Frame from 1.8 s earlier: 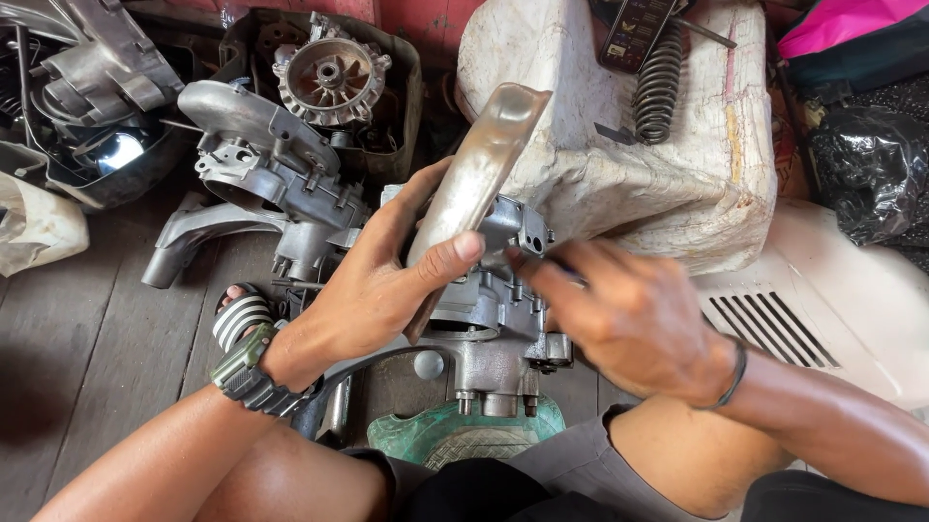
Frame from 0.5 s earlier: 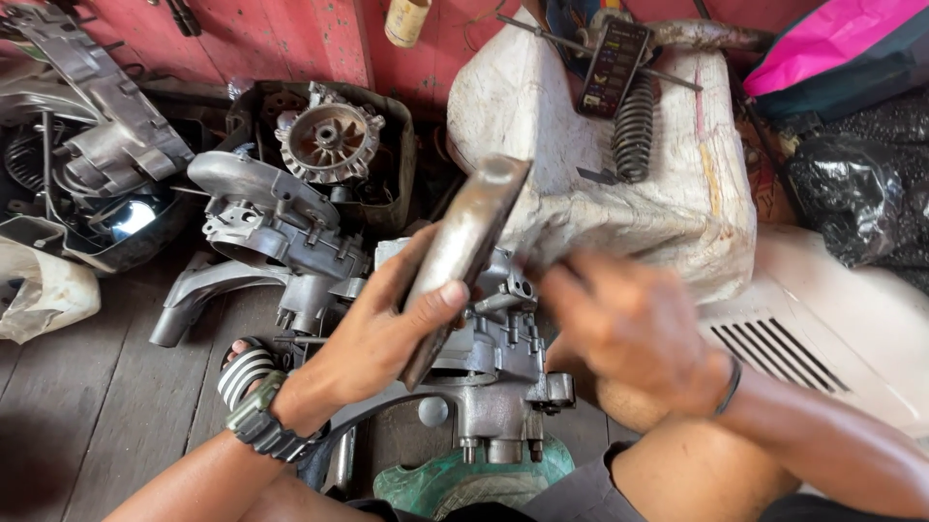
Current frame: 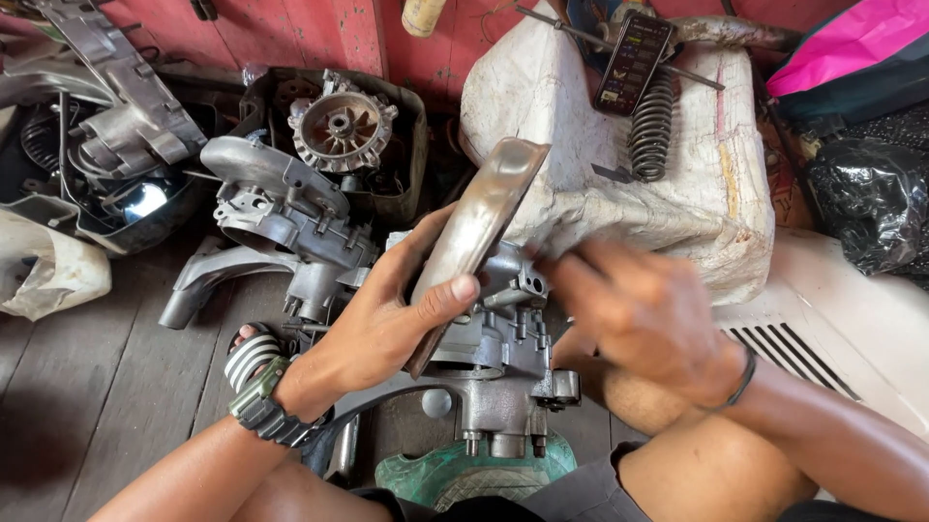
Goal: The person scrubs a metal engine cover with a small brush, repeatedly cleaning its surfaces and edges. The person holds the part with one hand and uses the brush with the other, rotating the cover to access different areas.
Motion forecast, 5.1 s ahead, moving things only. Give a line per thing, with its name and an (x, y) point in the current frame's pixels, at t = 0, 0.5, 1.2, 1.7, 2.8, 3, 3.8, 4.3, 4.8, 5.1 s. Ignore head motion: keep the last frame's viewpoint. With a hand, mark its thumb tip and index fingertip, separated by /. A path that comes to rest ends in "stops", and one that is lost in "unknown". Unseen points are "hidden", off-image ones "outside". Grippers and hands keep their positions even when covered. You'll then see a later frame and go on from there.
metal engine cover: (473, 244) (467, 242) (460, 240) (469, 255) (460, 251) (463, 249) (465, 254) (471, 252) (484, 260) (486, 262)
small toothbrush-style brush: (543, 251) (499, 306) (528, 254) (511, 311) (545, 241) (512, 310) (536, 256) (526, 267) stops
left hand: (474, 281)/(482, 207) (462, 269)/(480, 214) (457, 269)/(476, 215) (456, 268)/(490, 235) (435, 253)/(480, 255) (446, 255)/(479, 256) (450, 258)/(482, 257) (460, 268)/(490, 238) (472, 260)/(493, 263) (476, 267)/(505, 248)
right hand: (536, 298)/(560, 277) (537, 333)/(498, 309) (553, 269)/(544, 273) (543, 334)/(522, 323) (564, 255)/(562, 254) (543, 326)/(530, 315) (574, 282)/(550, 266) (552, 289)/(531, 270) (526, 284)/(547, 273) (515, 284)/(537, 265)

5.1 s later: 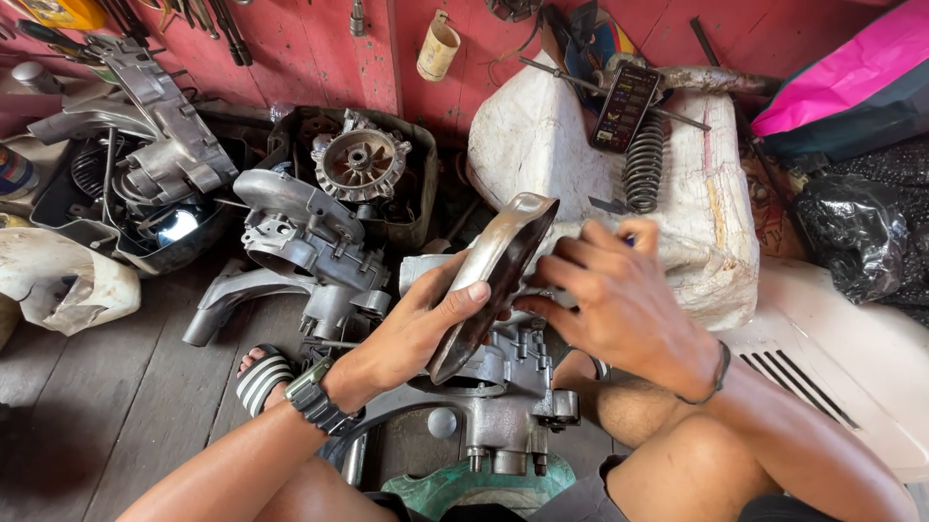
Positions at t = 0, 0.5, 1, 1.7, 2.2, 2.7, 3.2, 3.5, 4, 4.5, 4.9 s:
metal engine cover: (493, 281) (438, 236) (396, 215) (432, 251) (458, 269) (474, 282) (475, 285) (493, 287) (503, 289) (500, 294) (494, 279)
small toothbrush-style brush: (531, 290) (536, 165) (474, 2) (487, 231) (527, 233) (572, 226) (569, 238) (578, 241) (571, 260) (544, 304) (585, 239)
left hand: (484, 285)/(511, 269) (411, 233)/(462, 238) (353, 204)/(417, 206) (411, 250)/(453, 247) (446, 282)/(475, 255) (463, 301)/(490, 261) (462, 312)/(490, 268) (478, 314)/(488, 252) (490, 321)/(505, 258) (484, 321)/(495, 260) (479, 315)/(501, 251)
right hand: (520, 303)/(541, 286) (515, 194)/(529, 153) outside (444, 228)/(483, 223) (509, 211)/(523, 207) (566, 182)/(602, 214) (532, 226)/(584, 225) (539, 222)/(610, 236) (529, 264)/(583, 239) (511, 301)/(558, 286) (587, 194)/(625, 225)

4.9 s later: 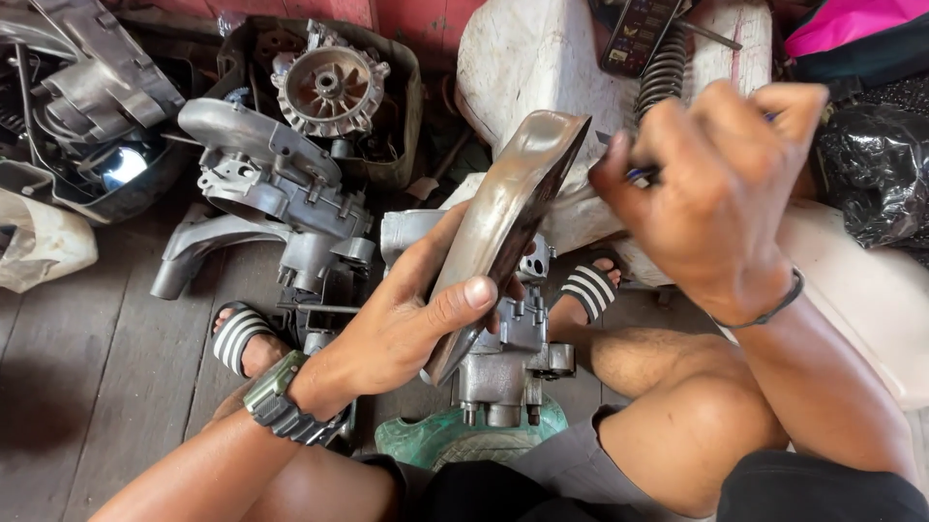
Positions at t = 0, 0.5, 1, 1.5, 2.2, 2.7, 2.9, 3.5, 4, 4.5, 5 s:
metal engine cover: (502, 236) (497, 238) (497, 234) (500, 242) (500, 254) (464, 229) (439, 219) (451, 205) (445, 210) stops
small toothbrush-style brush: (610, 183) (573, 219) (553, 263) (612, 199) (553, 274) (712, 73) (693, 23) (642, 3) (633, 4) (636, 3) outside
left hand: (487, 286)/(509, 199) (483, 283)/(490, 195) (483, 279)/(489, 195) (485, 282)/(480, 196) (484, 292)/(490, 210) (445, 255)/(481, 234) (413, 235)/(459, 227) (430, 225)/(471, 218) (430, 227)/(470, 211) (428, 226)/(468, 212) (428, 223)/(460, 198)
right hand: (617, 127)/(659, 165) (526, 236)/(607, 204) (526, 232)/(575, 250) (589, 154)/(646, 188) (537, 238)/(585, 259) (696, 38)/(720, 97) (688, 13)/outside outside outside outside outside

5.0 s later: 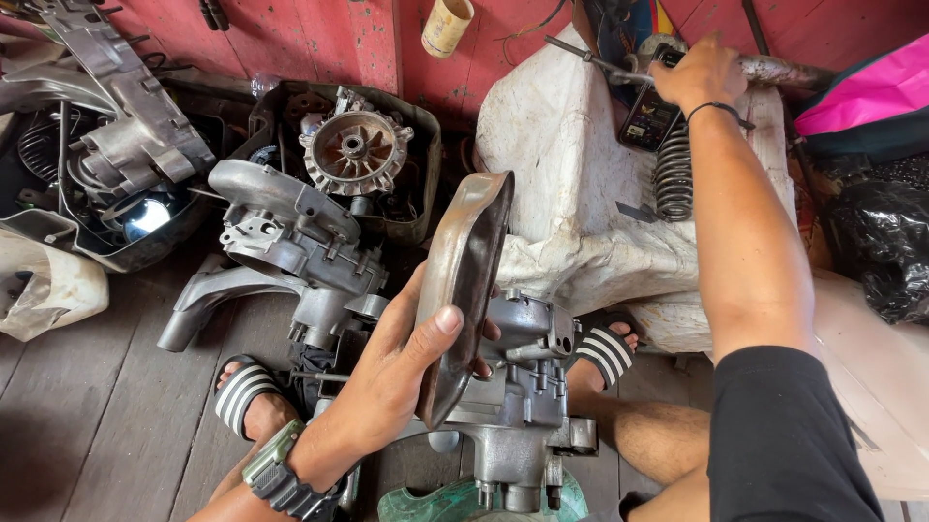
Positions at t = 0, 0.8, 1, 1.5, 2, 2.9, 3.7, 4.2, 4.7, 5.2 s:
metal engine cover: (463, 290) (542, 279) (522, 301) (496, 311) (488, 298) (500, 308) (497, 313) (486, 304) (483, 313) (483, 314)
small toothbrush-style brush: (643, 80) (643, 285) (677, 270) (565, 288) (579, 284) (575, 302) (554, 352) (558, 363) (594, 300) (585, 320)
left hand: (454, 310)/(481, 277) (515, 300)/(494, 216) (456, 231)/(497, 231) (469, 231)/(478, 315) (454, 242)/(446, 308) (466, 252)/(441, 315) (484, 257)/(456, 310) (476, 250)/(450, 304) (475, 251)/(457, 308) (472, 253)/(457, 309)
right hand: (650, 66)/(713, 39) (558, 300)/(552, 290) (576, 285)/(564, 295) (534, 319)/(589, 275) (545, 313)/(607, 262) (526, 340)/(594, 283) (509, 399)/(575, 333) (518, 415)/(572, 335) (553, 350)/(621, 275) (534, 373)/(591, 296)

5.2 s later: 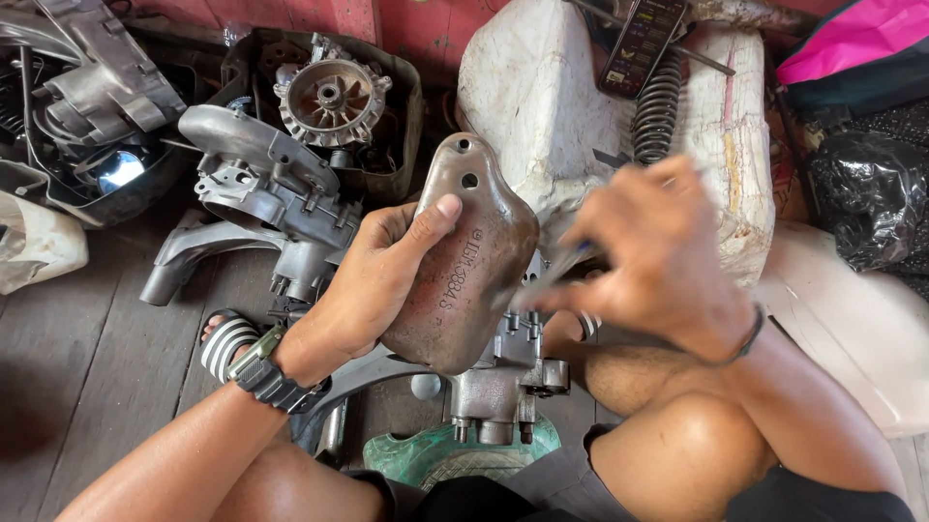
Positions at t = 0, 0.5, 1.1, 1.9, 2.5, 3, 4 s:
metal engine cover: (462, 261) (449, 252) (448, 257) (485, 230) (503, 179) (484, 168) (493, 167)
small toothbrush-style brush: (563, 267) (509, 318) (510, 329) (590, 205) (602, 203) (538, 258) (531, 274)
left hand: (450, 199)/(436, 257) (429, 183)/(438, 240) (442, 186)/(433, 244) (444, 193)/(471, 171) (512, 288)/(449, 176) (497, 264)/(430, 162) (505, 273)/(432, 149)
right hand: (511, 319)/(570, 244) (508, 319)/(517, 298) (506, 339)/(501, 315) (537, 225)/(527, 250) (543, 210)/(555, 233) (537, 264)/(549, 262) (534, 290)/(544, 288)

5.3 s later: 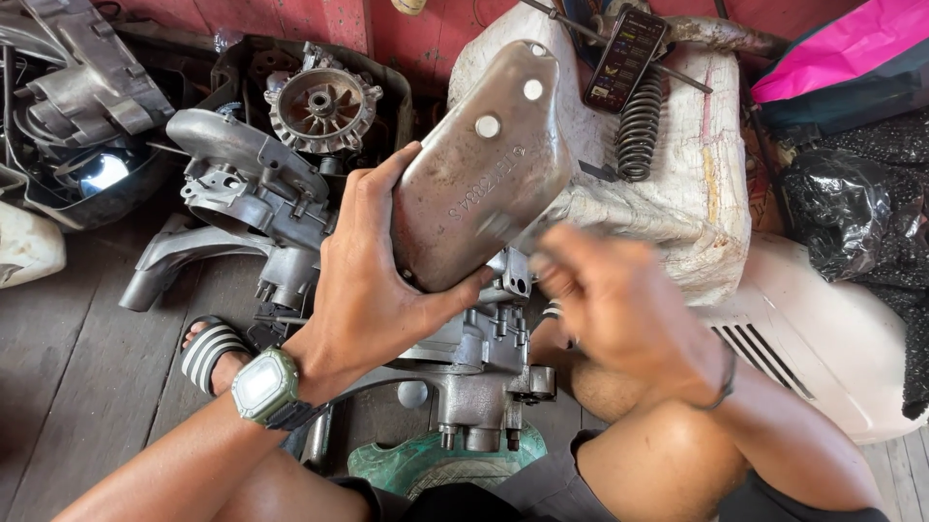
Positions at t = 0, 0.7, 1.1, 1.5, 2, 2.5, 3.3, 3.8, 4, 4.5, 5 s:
metal engine cover: (479, 167) (473, 169) (471, 167) (473, 168) (471, 168) (479, 172) (479, 181) (484, 191) (484, 200) (493, 214) (514, 241)
small toothbrush-style brush: (540, 255) (569, 223) (525, 270) (507, 272) (544, 238) (520, 261) (540, 246) (544, 234) (520, 260) (597, 188) (624, 197)
left hand: (487, 279)/(414, 150) (475, 277)/(410, 145) (473, 277)/(406, 145) (472, 280)/(406, 146) (467, 278)/(405, 145) (476, 281)/(412, 149) (476, 283)/(415, 158) (475, 290)/(425, 164) (477, 299)/(427, 174) (498, 314)/(434, 192) (416, 294)/(480, 238)
right hand: (535, 267)/(540, 271) (564, 239)/(579, 253) (527, 284)/(522, 279) (509, 293)/(513, 281) (547, 253)/(536, 253) (530, 284)/(516, 273) (537, 271)/(535, 261) (547, 257)/(540, 247) (520, 278)/(525, 273) (551, 215)/(555, 170) (583, 220)/(560, 182)

